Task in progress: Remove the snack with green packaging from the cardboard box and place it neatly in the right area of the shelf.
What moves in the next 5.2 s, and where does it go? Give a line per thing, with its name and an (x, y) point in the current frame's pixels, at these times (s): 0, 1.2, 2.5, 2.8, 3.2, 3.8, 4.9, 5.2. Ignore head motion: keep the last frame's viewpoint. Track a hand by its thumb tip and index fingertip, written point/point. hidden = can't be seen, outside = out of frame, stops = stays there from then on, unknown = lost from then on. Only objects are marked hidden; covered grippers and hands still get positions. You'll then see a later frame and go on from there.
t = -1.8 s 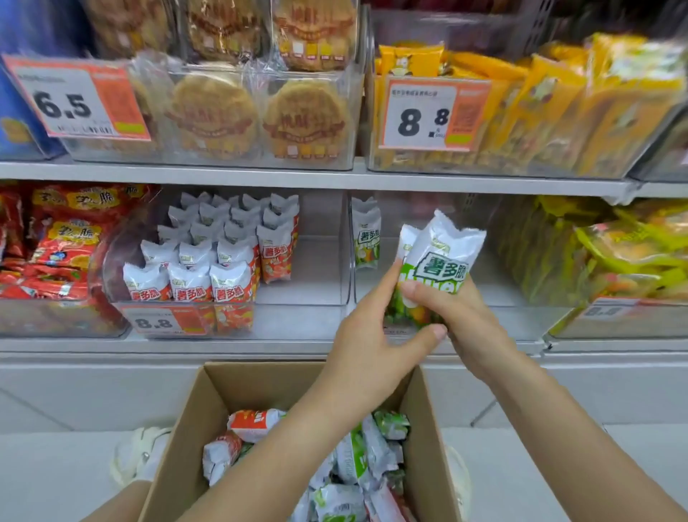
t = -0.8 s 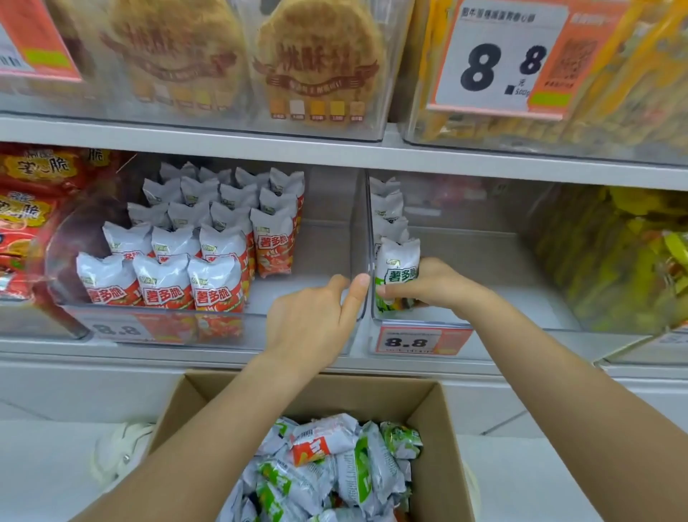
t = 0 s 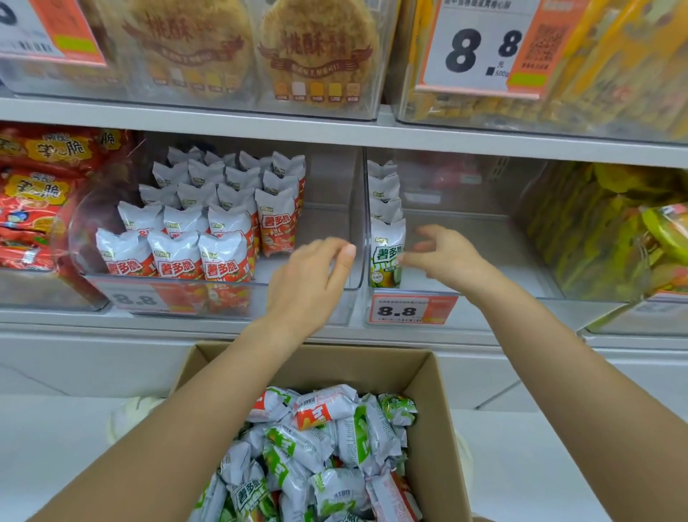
green and white snack packet: hidden (245, 489) (284, 511) (344, 442) (422, 240) (396, 271) stops
green and white snack packet: hidden (324, 505) (340, 514) (398, 458) (495, 266) (520, 237) (410, 189) (413, 186)
left hand: (351, 243)/(349, 252) (262, 493)/(254, 518) outside/(320, 503) (374, 467)/(350, 413) (439, 262)/(420, 197) (401, 229)/(379, 186) (378, 239)/(384, 230) (380, 221)/(372, 205)
right hand: (394, 256)/(411, 229) outside/(324, 458) outside/(337, 473) (375, 437)/(379, 407) (485, 258)/(500, 236) (517, 234)/(536, 216) (410, 189)/(426, 181) (441, 204)/(443, 202)

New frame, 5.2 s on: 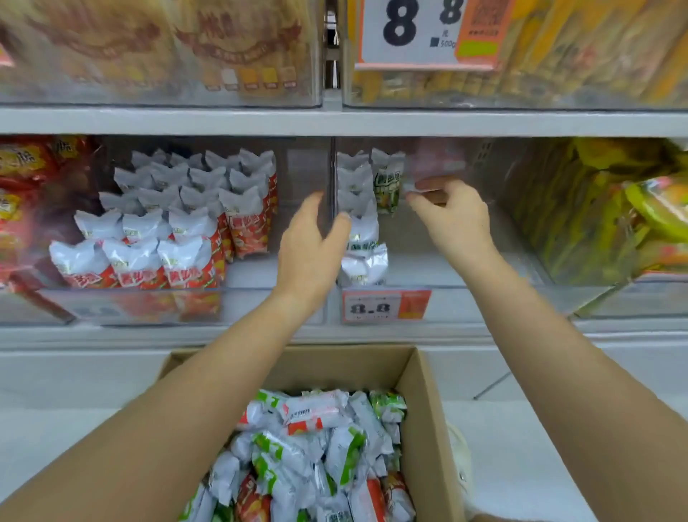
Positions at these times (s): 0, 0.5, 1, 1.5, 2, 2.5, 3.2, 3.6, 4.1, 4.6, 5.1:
green and white snack packet: hidden outside outside outside outside (232, 507) (416, 254) (405, 208) (401, 221) stops
green and white snack packet: hidden outside outside outside (298, 519) (300, 485) (489, 209) (444, 197) (400, 180) stops
left hand: (344, 212)/(337, 196) (224, 502)/(242, 480) outside outside outside/(219, 517) (225, 438)/(277, 443) (420, 258)/(387, 219) (411, 214)/(397, 176) (395, 218)/(383, 184) (402, 214)/(385, 173) (385, 297)/(400, 298)
right hand: (409, 190)/(414, 188) (341, 473)/(341, 468) outside/(331, 504) outside/(343, 511) (274, 515)/(311, 465) (289, 456)/(303, 433) (466, 216)/(476, 198) (429, 206)/(448, 183) (422, 173)/(406, 184) (438, 159)/(416, 184) (436, 293)/(426, 296)

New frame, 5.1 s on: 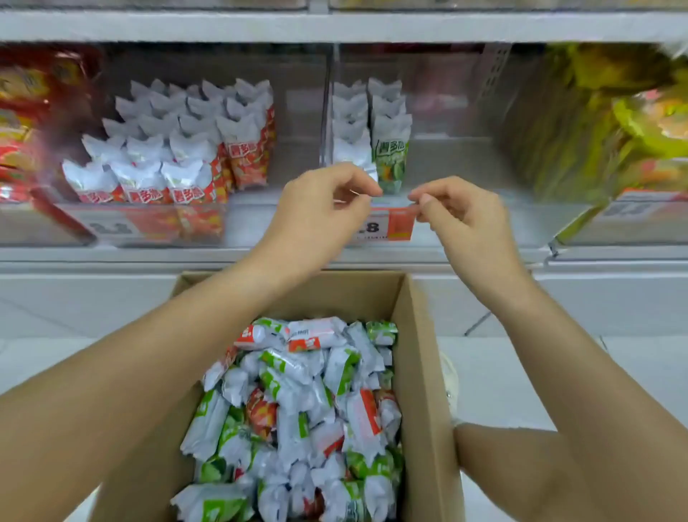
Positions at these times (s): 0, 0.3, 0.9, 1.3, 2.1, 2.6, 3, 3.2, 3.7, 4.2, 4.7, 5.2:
green and white snack packet: hidden (370, 504) (362, 487) (296, 465) (204, 411) (201, 403) (187, 347) (247, 334) (369, 203) (402, 158) (401, 178) (399, 176)
green and white snack packet: hidden hidden hidden (267, 377) (270, 360) (259, 385) (302, 350) (337, 316) (481, 173) (421, 138) (393, 142) (393, 142)
left hand: (370, 199)/(384, 198) (304, 418)/(306, 411) (272, 469)/(277, 464) (316, 480)/(321, 443) (228, 413)/(232, 400) (224, 402)/(235, 381) (223, 343)/(236, 331) (269, 334)/(290, 311) (380, 198)/(385, 200) (416, 178)/(405, 128) (402, 186)/(400, 142) (284, 299)/(290, 270)
right hand: (418, 195)/(407, 195) (360, 405)/(366, 392) (381, 483)/(369, 473) (305, 441)/(303, 435) (276, 379)/(286, 334) (256, 380)/(266, 360) (300, 380)/(308, 319) (324, 336)/(350, 268) (481, 166)/(483, 153) (417, 151)/(423, 130) (427, 169)/(406, 156) (411, 239)/(390, 233)

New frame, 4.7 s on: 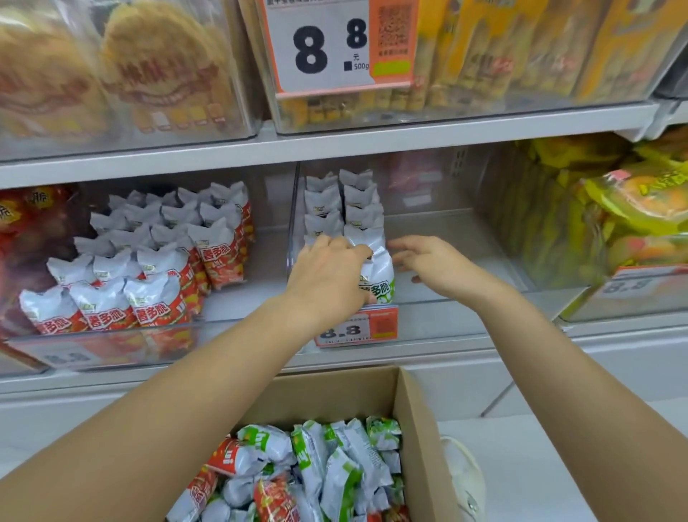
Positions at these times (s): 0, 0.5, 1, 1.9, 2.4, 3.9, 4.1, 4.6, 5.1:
green and white snack packet: hidden outside outside outside outside (438, 229) (409, 215) (387, 181) (382, 176)
green and white snack packet: hidden (335, 493) (335, 493) (293, 509) outside (461, 233) (423, 229) (396, 217) (397, 215)
left hand: (379, 287)/(372, 240) (251, 443)/(259, 403) outside outside outside (310, 235)/(303, 246) (307, 233)/(304, 254) (309, 238)/(312, 251) (309, 246)/(314, 248)
right hand: (404, 263)/(381, 250) (390, 361)/(364, 360) outside/(341, 510) (288, 503)/(299, 498) outside (446, 227)/(443, 210) (408, 218)/(409, 205) (390, 223)/(389, 199) (395, 233)/(402, 185)

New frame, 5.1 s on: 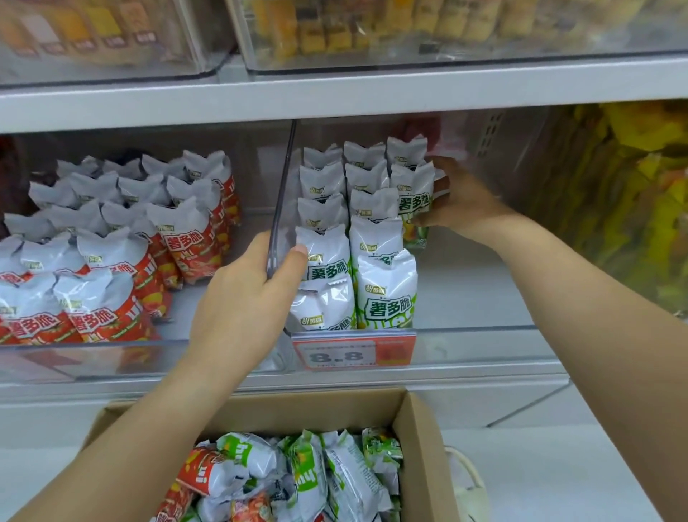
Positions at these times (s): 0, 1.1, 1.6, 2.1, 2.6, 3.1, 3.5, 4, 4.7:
green and white snack packet: (414, 200) (419, 184) stops
red and white snack packet: (253, 508) (253, 508) outside outside outside outside outside (106, 390) (176, 304)
red and white snack packet: outside outside outside outside outside outside outside (83, 379) (160, 252)
left hand: (298, 243)/(306, 243) outside outside outside outside outside outside outside (32, 319)/(42, 280)
right hand: (411, 222)/(423, 163) outside outside outside outside outside outside (2, 454)/(95, 333) (134, 338)/(150, 271)

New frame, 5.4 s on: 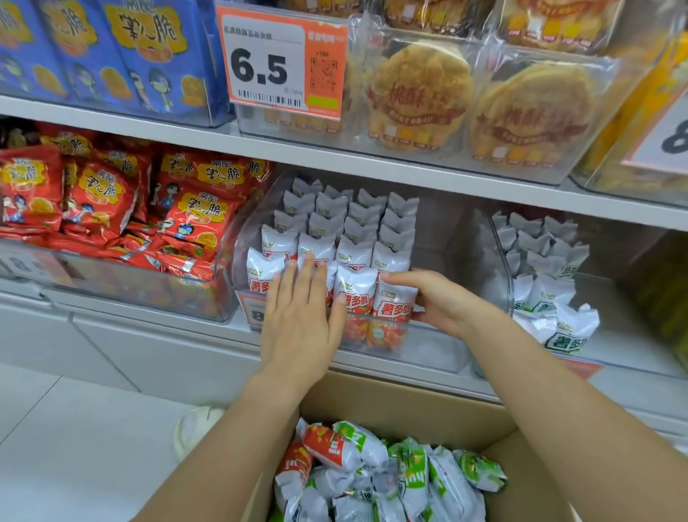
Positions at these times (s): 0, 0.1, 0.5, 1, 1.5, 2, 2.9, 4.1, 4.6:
left hand: (340, 294)/(319, 268) (340, 292)/(319, 269) (343, 296)/(317, 261) (352, 508)/(351, 489) outside outside outside/(362, 504) (521, 461)/(495, 430) outside/(674, 378)
right hand: (379, 279)/(373, 280) (387, 264)/(378, 280) (398, 267)/(406, 289) (442, 518)/(431, 500) outside outside outside outside/(617, 518) outside/(686, 420)

